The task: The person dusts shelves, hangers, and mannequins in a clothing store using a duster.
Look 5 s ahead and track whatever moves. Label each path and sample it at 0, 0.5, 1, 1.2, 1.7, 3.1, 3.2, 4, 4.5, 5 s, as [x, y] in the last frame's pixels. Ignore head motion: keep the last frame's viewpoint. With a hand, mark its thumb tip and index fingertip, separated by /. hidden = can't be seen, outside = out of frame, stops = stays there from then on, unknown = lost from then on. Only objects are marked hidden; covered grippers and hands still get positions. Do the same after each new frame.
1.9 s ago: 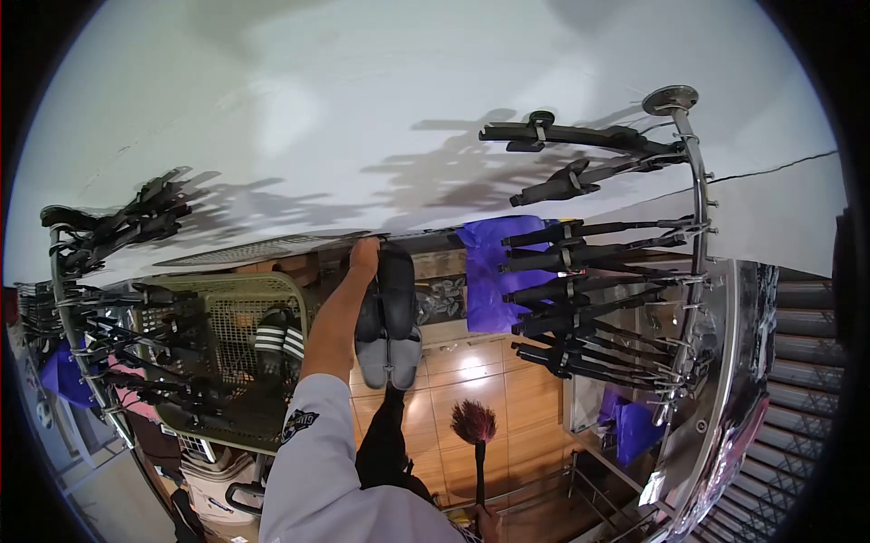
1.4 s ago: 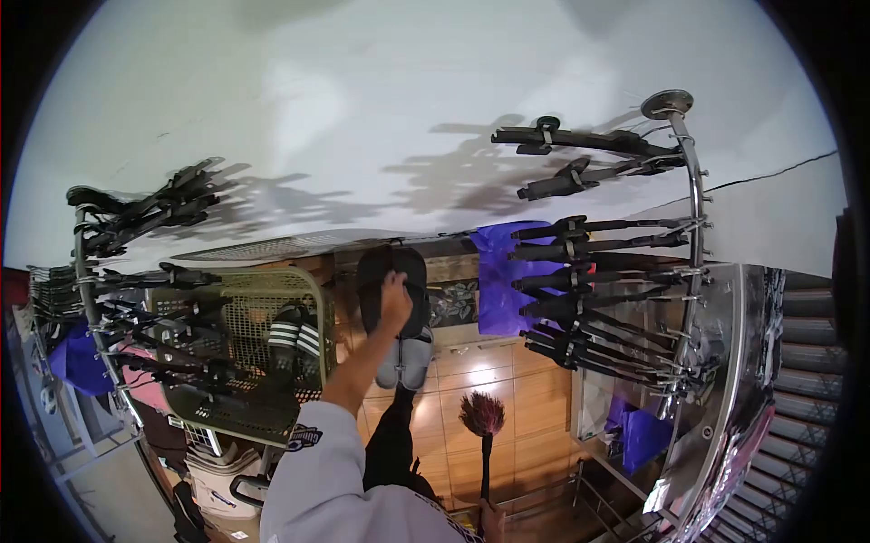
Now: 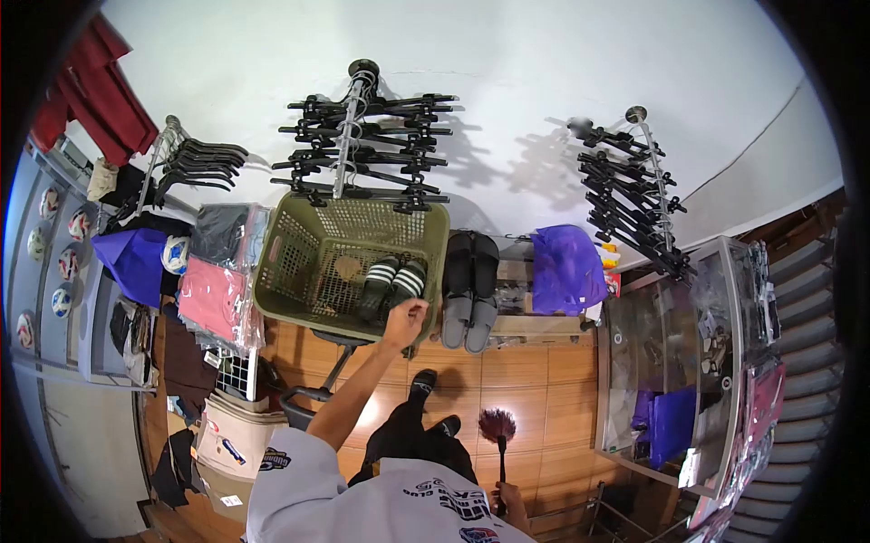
pink and black feather duster: [499, 436] [477, 412] [477, 389] [479, 382] [473, 398] [560, 541] outside outside outside outside
pair of green slides with white stripes: [391, 286] [391, 286] [399, 295] [399, 293] [388, 276] outside outside outside outside outside
left hand: [421, 307]/[426, 303] [403, 264]/[405, 262] [398, 267]/[400, 264] [397, 266]/[401, 261] [375, 259]/[386, 250] [607, 529]/[646, 525] [621, 540]/[652, 538] outside outside outside
right hand: [496, 482]/[493, 488] [485, 471]/[488, 480] [477, 455]/[483, 462] [476, 454]/[481, 461] [470, 466]/[471, 471] outside outside outside outside outside

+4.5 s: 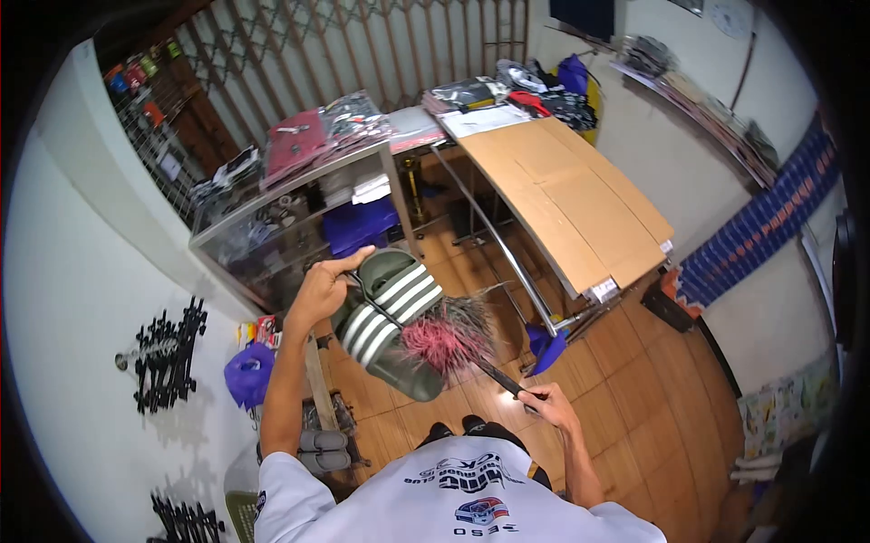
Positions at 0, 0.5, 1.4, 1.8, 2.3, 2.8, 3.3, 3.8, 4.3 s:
pink and black feather duster: [459, 350] [492, 353] [476, 346] [482, 343] [485, 329] [464, 300] [428, 271] [424, 306] [436, 317]
pair of green slides with white stripes: [390, 319] [423, 285] [435, 292] [399, 285] [394, 277] [370, 304] [360, 299] stops
left hand: [340, 280]/[369, 249] [381, 243]/[411, 218] [389, 264]/[416, 234] [353, 262]/[375, 234] [349, 267]/[366, 232] [348, 273]/[372, 237] [340, 265]/[344, 235] [347, 253]/[343, 228] [358, 256]/[328, 225]
right hand: [520, 393]/[520, 404] [550, 418]/[551, 429] [520, 384]/[528, 388] [538, 391]/[544, 391] [542, 382]/[547, 389] [519, 372]/[523, 377] [501, 361]/[505, 363] [515, 369]/[516, 371] [527, 364]/[529, 372]

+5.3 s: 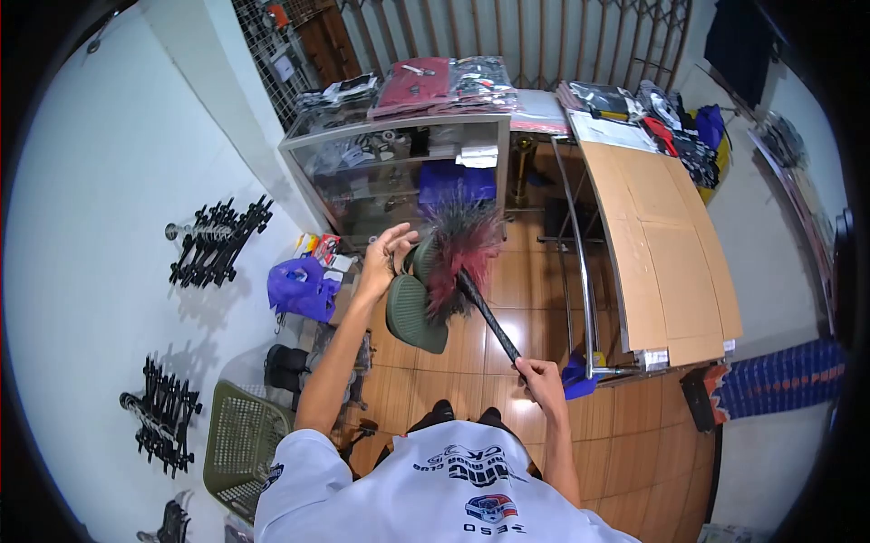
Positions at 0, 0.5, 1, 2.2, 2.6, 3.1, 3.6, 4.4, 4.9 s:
pink and black feather duster: [464, 277] [439, 338] [428, 309] [379, 305] [390, 327] [389, 328] [445, 342] [675, 323] [704, 270]
pair of green slides with white stripes: [419, 299] [386, 306] [379, 345] [301, 370] stops
left hand: [409, 240]/[407, 227] [362, 266]/[367, 266] [345, 328]/[342, 316] [274, 365]/[274, 361] [274, 369]/[272, 366] [334, 371]/[330, 369] [387, 372]/[389, 373] [418, 394]/[421, 396] [420, 408]/[422, 412]
right hand: [520, 360]/[515, 372] [526, 382]/[527, 394] [501, 354]/[505, 365] [420, 320]/[426, 330] [428, 336]/[436, 343] [423, 358]/[430, 360] [477, 401]/[482, 398] [695, 417]/[702, 407] [702, 337]/[705, 337]

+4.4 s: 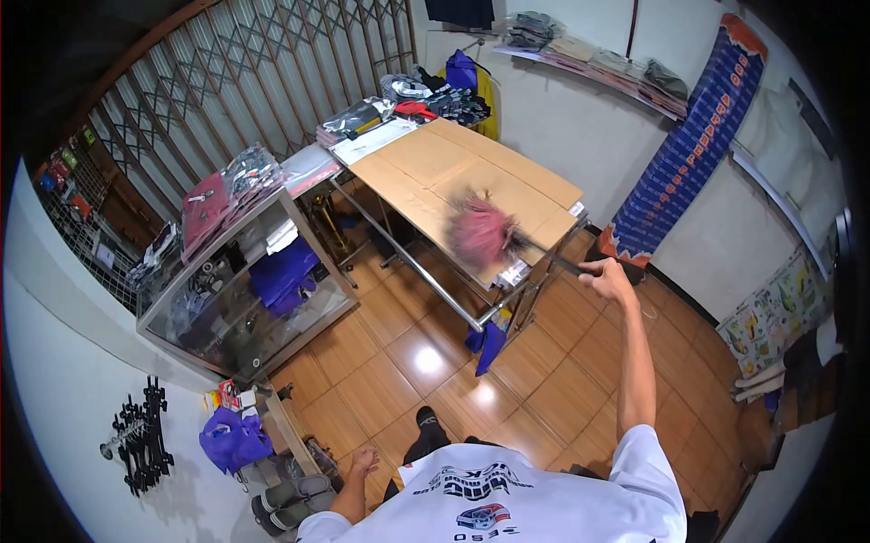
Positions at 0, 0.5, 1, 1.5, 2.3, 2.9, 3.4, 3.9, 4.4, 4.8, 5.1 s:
pink and black feather duster: [499, 235] [499, 178] [395, 154] [357, 144] [431, 179] [457, 308] [422, 278] [337, 194] [374, 222] [440, 287] [366, 217]
left hand: [372, 450]/[377, 449] [387, 460]/[391, 462] [352, 377]/[356, 375] [356, 395]/[360, 394] [355, 362]/[361, 362] [385, 420]/[390, 421] [363, 412]/[369, 410] [311, 407]/[309, 404] [309, 356]/[309, 356] [327, 312]/[333, 313] [317, 320]/[323, 323]
right hand: [583, 278]/[583, 267] [538, 224]/[543, 221] [453, 168]/[452, 168] [399, 152]/[398, 154] [476, 218]/[477, 213] [529, 374]/[527, 362] [475, 332]/[474, 325] [358, 219]/[361, 218] [401, 263]/[404, 264] [425, 349]/[433, 345] [363, 267]/[371, 261]

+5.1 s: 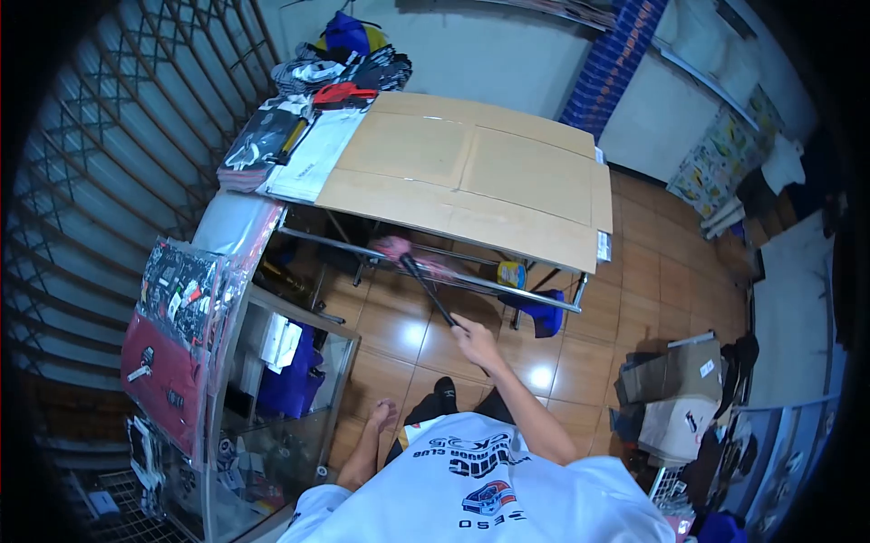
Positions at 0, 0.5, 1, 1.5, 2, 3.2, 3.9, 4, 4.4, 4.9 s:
pink and black feather duster: [411, 263] [571, 318] [376, 283] [411, 199] [488, 205] [702, 315] [696, 225] [689, 214] [628, 159] [616, 140]
left hand: [387, 401]/[392, 398] [385, 458]/[387, 463] [344, 432]/[348, 432] [327, 443]/[331, 445] [329, 385]/[331, 387] [480, 366]/[484, 367] [554, 337]/[546, 340] [553, 339]/[545, 343] [564, 340]/[559, 347] [594, 306]/[589, 313]
right hand: [457, 328]/[454, 313] [569, 406]/[571, 394] [397, 351]/[394, 340] [416, 297]/[427, 277] [462, 247]/[479, 232] [670, 364]/[675, 355] [697, 278]/[694, 274] [694, 268]/[690, 264] [661, 213]/[654, 203] [655, 176]/[645, 170]

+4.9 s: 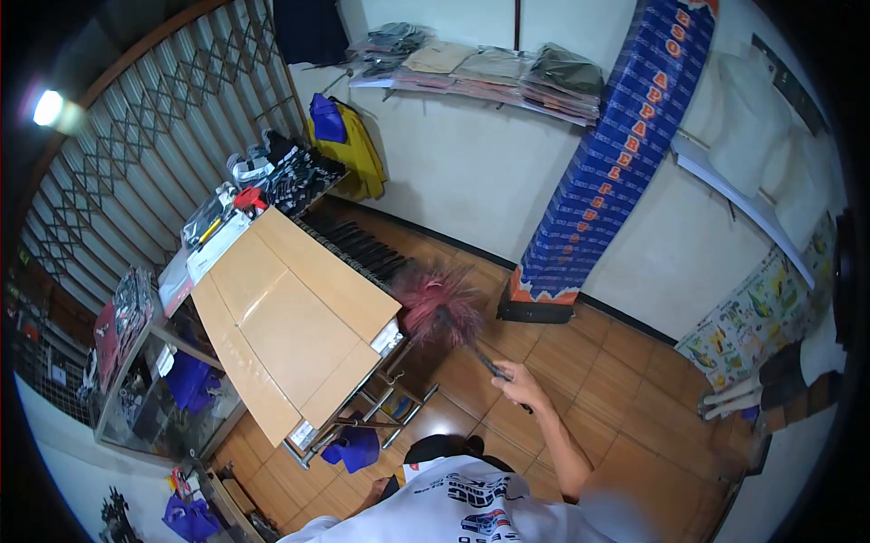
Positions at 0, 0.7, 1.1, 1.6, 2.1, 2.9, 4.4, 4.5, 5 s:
pink and black feather duster: [444, 318] [424, 225] [400, 223] [381, 214] [378, 232] [347, 218] [338, 228] [325, 223] [323, 219]
left hand: [396, 477]/[395, 479] [406, 437]/[412, 436] [414, 402]/[419, 404] [423, 299]/[423, 309] [401, 300]/[395, 312] stops
right hand: [492, 387]/[490, 369] [457, 271]/[457, 263] [465, 226]/[460, 225] [436, 178]/[428, 182] [406, 195]/[396, 199] [366, 181]/[361, 188] [341, 214]/[337, 224] [323, 211]/[314, 214] [326, 201]/[325, 208]

